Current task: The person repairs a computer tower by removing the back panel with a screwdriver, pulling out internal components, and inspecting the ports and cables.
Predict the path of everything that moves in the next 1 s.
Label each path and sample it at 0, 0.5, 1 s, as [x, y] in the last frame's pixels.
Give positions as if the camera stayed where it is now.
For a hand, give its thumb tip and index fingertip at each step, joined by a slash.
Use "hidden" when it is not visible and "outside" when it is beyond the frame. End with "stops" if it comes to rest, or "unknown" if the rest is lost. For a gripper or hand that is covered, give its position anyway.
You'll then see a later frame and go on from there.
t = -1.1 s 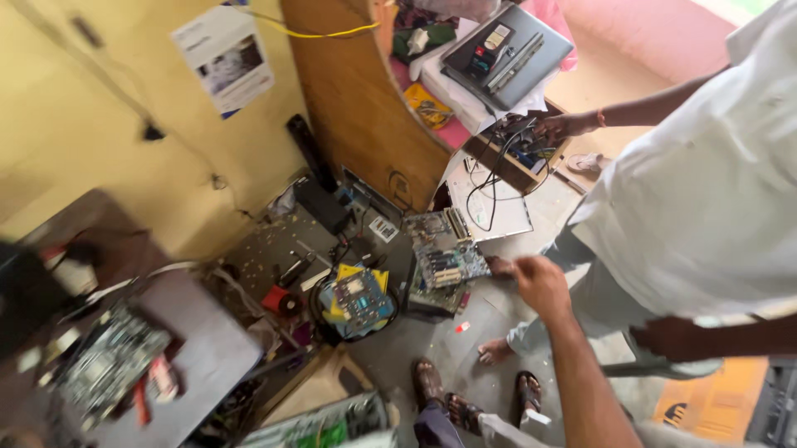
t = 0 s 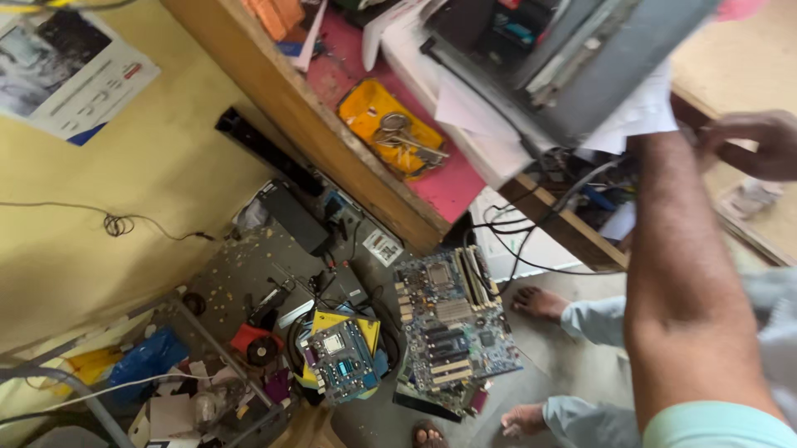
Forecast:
right hand: [616, 90]/[621, 94] [657, 148]/[667, 144] outside/[463, 441]

